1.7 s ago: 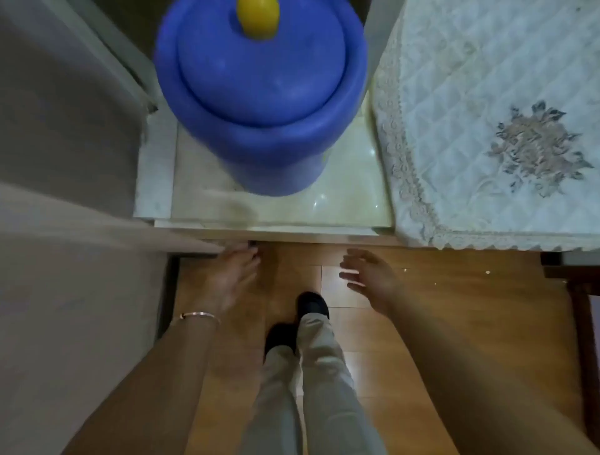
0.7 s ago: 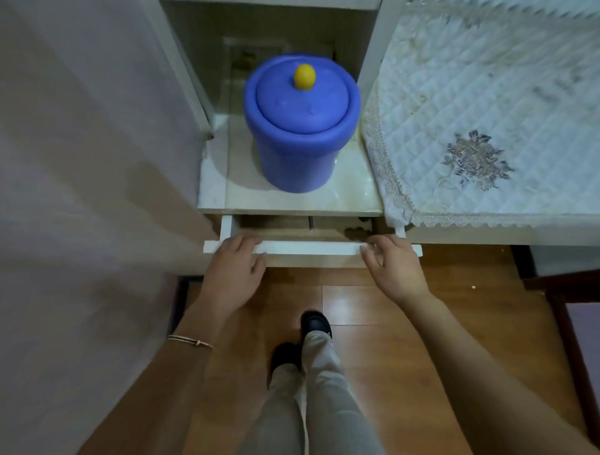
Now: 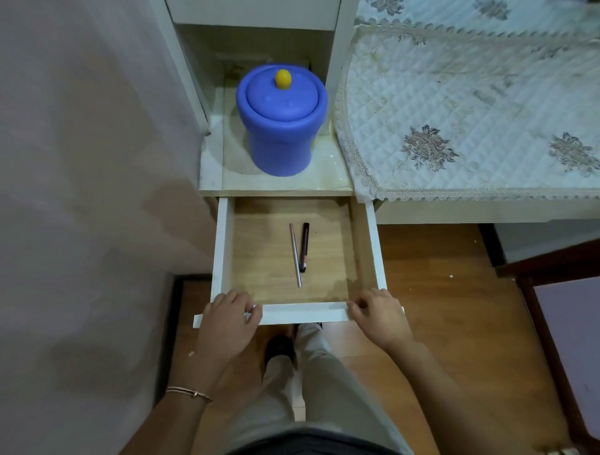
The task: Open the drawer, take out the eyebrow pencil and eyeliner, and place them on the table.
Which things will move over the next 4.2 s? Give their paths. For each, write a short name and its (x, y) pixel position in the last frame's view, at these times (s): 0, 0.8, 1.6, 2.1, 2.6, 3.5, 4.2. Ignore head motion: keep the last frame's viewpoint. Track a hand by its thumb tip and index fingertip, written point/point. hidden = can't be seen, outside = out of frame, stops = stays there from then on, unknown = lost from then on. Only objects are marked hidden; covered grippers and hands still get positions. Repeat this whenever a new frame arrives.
silver eyebrow pencil: (295, 255) (295, 255) (310, 222) (385, 131) (402, 133) (423, 133) (423, 133)
black eyeliner pen: (304, 247) (304, 239) (334, 216) (423, 121) (434, 125) (460, 135) (460, 135)
left hand: (258, 305)/(248, 317) (292, 249)/(288, 251) (312, 223)/(314, 222) (387, 125)/(381, 128) (404, 126)/(397, 125) (347, 191)/(351, 190) (248, 319)/(252, 314)
right hand: (351, 299)/(356, 310) (307, 249)/(310, 251) (330, 227)/(335, 223) (424, 125)/(423, 126) (440, 129)/(435, 130) (417, 189)/(414, 176) (344, 322)/(351, 318)

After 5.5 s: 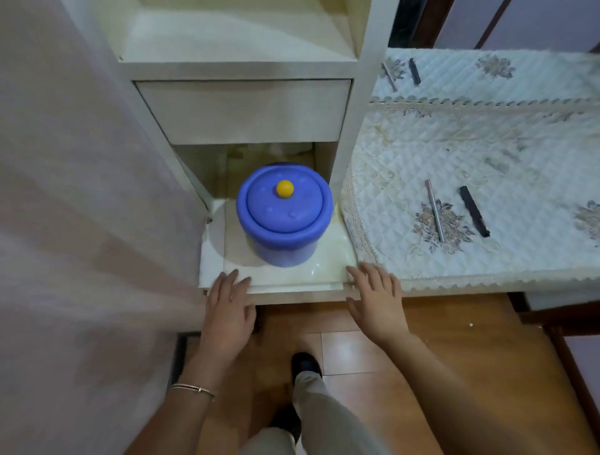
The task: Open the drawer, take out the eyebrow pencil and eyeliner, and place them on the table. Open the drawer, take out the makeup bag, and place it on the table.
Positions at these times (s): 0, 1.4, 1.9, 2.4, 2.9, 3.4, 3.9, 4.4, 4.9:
wide white drawer: (487, 288) (487, 288) (487, 288) (487, 288) (500, 287) (512, 302) (553, 309) (571, 349) (555, 373)
left hand: (248, 307)/(245, 286) outside unknown
right hand: (351, 303)/(352, 270) outside outside outside (547, 297)/(536, 297) (562, 316)/(552, 319) (591, 311)/(578, 301) outside outside

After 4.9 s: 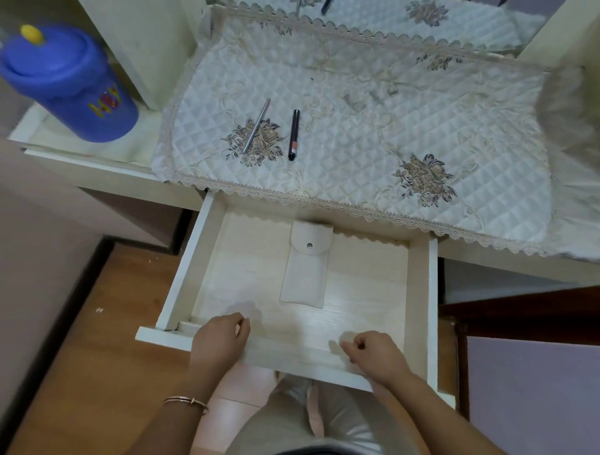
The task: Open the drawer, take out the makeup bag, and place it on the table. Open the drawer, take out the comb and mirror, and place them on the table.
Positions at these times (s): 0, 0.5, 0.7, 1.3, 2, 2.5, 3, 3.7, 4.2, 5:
wide white drawer: (302, 296) (301, 292) (301, 292) (301, 292) (301, 292) (304, 274) (310, 246) (324, 236) (297, 223) (297, 223)
white snap-flap makeup bag: (307, 264) (290, 256) (290, 259) (333, 129) (344, 141) stops
left hand: (246, 315)/(242, 329) (246, 317)/(247, 310) (245, 317)/(246, 309) (245, 314)/(246, 307) (246, 312)/(248, 308) (259, 280)/(260, 278) (277, 240)/(263, 215) (279, 213)/(278, 189) unknown
right hand: (342, 340)/(357, 361) (298, 275)/(324, 274) (302, 276)/(311, 274) (336, 138)/(348, 140) (337, 268)/(339, 241) (362, 347)/(365, 336) (376, 276)/(390, 219) (393, 230)/(395, 206) (444, 433)/(449, 436) outside

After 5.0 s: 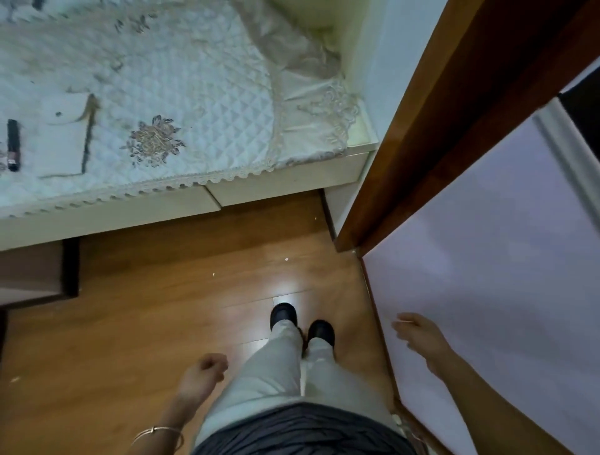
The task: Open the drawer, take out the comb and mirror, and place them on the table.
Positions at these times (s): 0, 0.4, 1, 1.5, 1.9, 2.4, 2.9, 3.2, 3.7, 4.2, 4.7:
small white drawer with wood bottom: (289, 180) (289, 180) (289, 180) (300, 181) (293, 188) (288, 186) (292, 207) (295, 226) stops
white comb: hidden hidden hidden hidden hidden hidden (268, 187) (268, 187) (268, 187) (275, 189) (271, 203)
yellow hand mirror: hidden hidden hidden hidden hidden hidden (305, 178) (305, 178) (305, 178) (314, 187) (307, 194)
left hand: (226, 360)/(230, 365) (239, 323)/(243, 324) (263, 291)/(270, 291) (257, 204)/(258, 195) (253, 218)/(253, 208) (246, 218)/(241, 204) (250, 231)/(251, 236) (252, 265)/(253, 268) (266, 244)/(264, 245) (292, 221)/(267, 219) (275, 224)/(269, 222)
right hand: (392, 325)/(394, 320) (378, 323)/(377, 327) (356, 241)/(355, 242) (327, 190)/(326, 189) (331, 206)/(331, 198) (331, 191)/(330, 180) (342, 215)/(341, 216) (351, 250)/(356, 260) (340, 235)/(349, 244) (324, 220)/(331, 211) (312, 223)/(316, 221)

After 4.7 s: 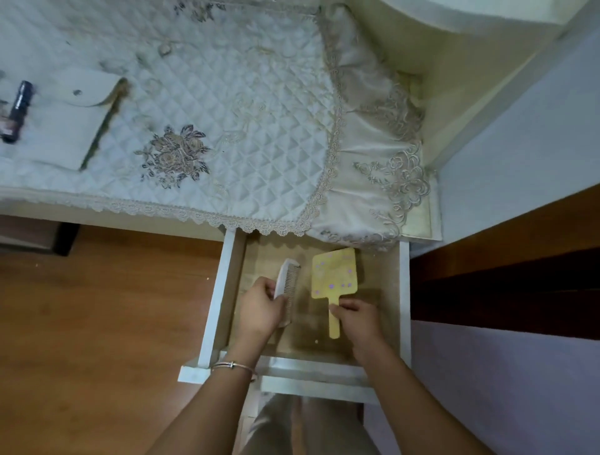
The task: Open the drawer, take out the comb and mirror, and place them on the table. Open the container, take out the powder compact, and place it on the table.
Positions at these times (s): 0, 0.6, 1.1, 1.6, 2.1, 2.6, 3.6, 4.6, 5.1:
small white drawer with wood bottom: (309, 319) (309, 319) (309, 319) (309, 319) (311, 308) (316, 263) (325, 246) hidden hidden
white comb: (287, 291) (199, 173) (216, 136) stops
yellow hand mirror: (334, 280) (284, 161) (286, 128) stops
left hand: (284, 294)/(278, 289) (196, 174)/(194, 168) (198, 150)/(200, 137) (250, 343)/(260, 339) (249, 384)/(248, 370) (258, 280)/(258, 227) (210, 326)/(213, 312) outside outside
right hand: (329, 306)/(333, 300) (281, 196)/(286, 192) (282, 154)/(296, 143) (333, 339)/(331, 341) (349, 397)/(357, 381) (351, 291)/(374, 240) (342, 295)/(345, 258) (88, 374)/(103, 364) outside

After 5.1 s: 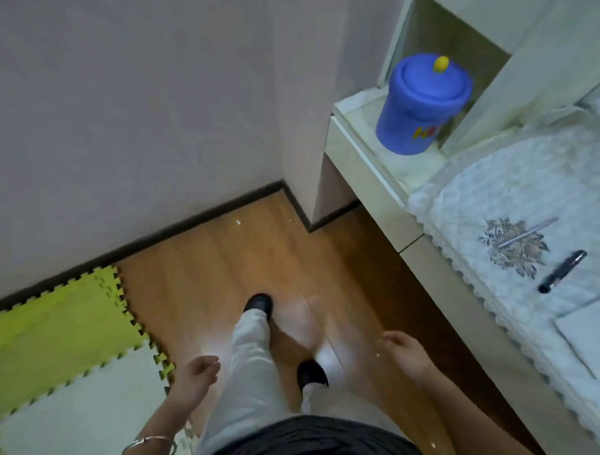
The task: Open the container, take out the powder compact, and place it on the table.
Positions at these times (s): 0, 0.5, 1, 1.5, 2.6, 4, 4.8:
blue lid with yellow knob: (434, 76) (434, 76) (434, 76) (434, 76) (469, 77) (436, 79) (429, 80)
round white powder compact: hidden hidden hidden hidden (430, 100) (417, 38) (511, 207)
right hand: (381, 343)/(379, 341) (335, 305)/(336, 307) (367, 286)/(364, 288) (395, 165)/(398, 163) (483, 69)/(492, 53) (439, 66)/(462, 71) (539, 277)/(545, 274)

